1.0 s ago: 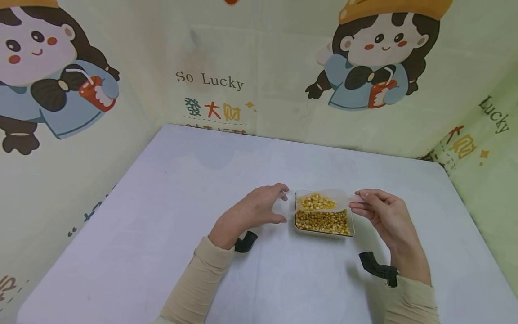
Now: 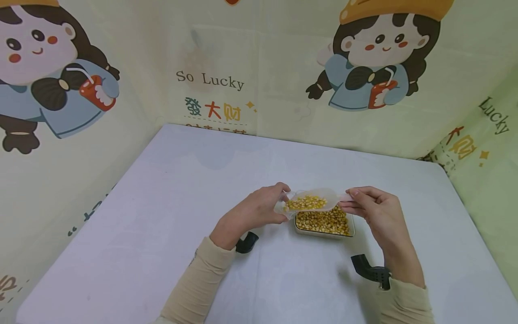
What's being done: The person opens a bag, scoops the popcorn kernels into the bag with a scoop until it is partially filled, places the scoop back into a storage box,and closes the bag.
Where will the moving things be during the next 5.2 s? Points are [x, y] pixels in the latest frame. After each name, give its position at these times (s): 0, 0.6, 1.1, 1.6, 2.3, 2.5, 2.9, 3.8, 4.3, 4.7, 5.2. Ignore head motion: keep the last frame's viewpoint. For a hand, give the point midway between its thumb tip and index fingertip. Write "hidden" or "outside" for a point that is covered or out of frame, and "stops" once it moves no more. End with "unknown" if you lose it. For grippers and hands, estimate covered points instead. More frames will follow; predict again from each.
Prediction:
translucent plastic scoop: [316, 200] [315, 199] [317, 199] [335, 196] [352, 198] [354, 199] [358, 202] [355, 208] [358, 208] [362, 207] [355, 210]
right hand: [350, 194] [349, 193] [351, 194] [372, 191] [389, 193] [389, 193] [390, 195] [383, 201] [385, 201] [390, 200] [380, 202]

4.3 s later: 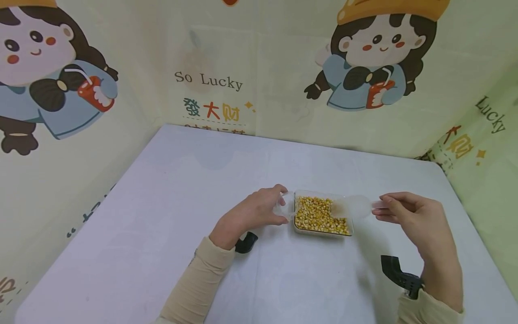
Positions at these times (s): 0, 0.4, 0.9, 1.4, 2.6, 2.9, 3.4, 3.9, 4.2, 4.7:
translucent plastic scoop: [356, 207] [360, 206] [353, 209] [344, 210] [333, 211] [332, 211] [332, 210] stops
right hand: [383, 200] [387, 199] [378, 201] [368, 203] [354, 206] [353, 206] [355, 206] [361, 206] [363, 206] [365, 206]

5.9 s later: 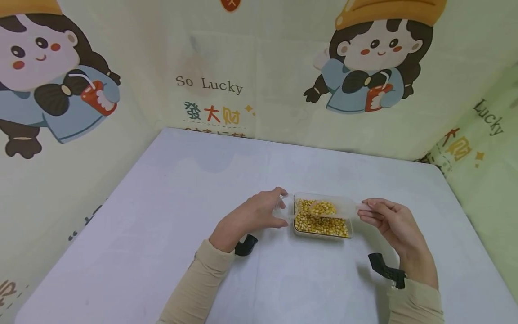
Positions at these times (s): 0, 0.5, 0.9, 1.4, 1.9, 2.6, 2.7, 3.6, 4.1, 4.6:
translucent plastic scoop: [337, 209] [336, 204] [335, 203] [327, 204] [322, 203] [320, 203] [319, 203] [317, 203] [323, 202] [337, 201]
right hand: [369, 204] [371, 200] [370, 198] [362, 198] [357, 197] [354, 197] [353, 196] [351, 196] [357, 196] [374, 195]

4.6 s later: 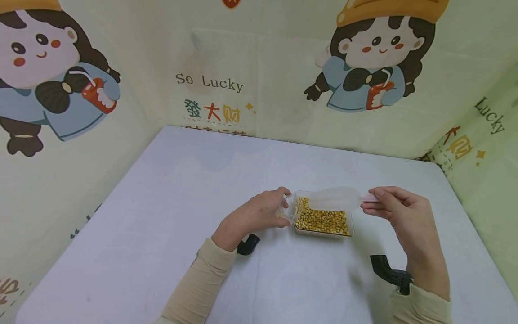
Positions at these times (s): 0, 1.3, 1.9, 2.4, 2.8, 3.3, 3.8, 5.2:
translucent plastic scoop: [338, 199] [356, 208] [363, 212] [366, 215] [359, 219] [351, 220] [343, 220] [338, 220]
right hand: [375, 193] [388, 201] [392, 205] [394, 206] [384, 208] [373, 209] [367, 212] [361, 214]

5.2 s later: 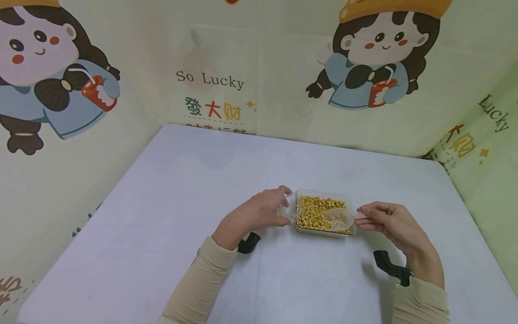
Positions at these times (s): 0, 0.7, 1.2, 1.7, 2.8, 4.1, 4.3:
translucent plastic scoop: [339, 219] [339, 215] [339, 212] [340, 210] [340, 200] [321, 201] [319, 201]
right hand: [363, 213] [366, 210] [366, 209] [369, 206] [377, 198] [355, 195] [353, 195]

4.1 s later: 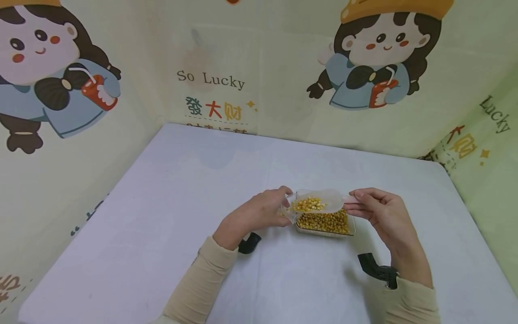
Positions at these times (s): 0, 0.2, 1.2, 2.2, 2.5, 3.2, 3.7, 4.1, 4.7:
translucent plastic scoop: [322, 202] [320, 201] [317, 201] [327, 199] [331, 199] [343, 199] [349, 200] [354, 202] [358, 206]
right hand: [356, 195] [354, 196] [351, 195] [362, 194] [367, 194] [378, 194] [382, 195] [384, 197] [387, 198]

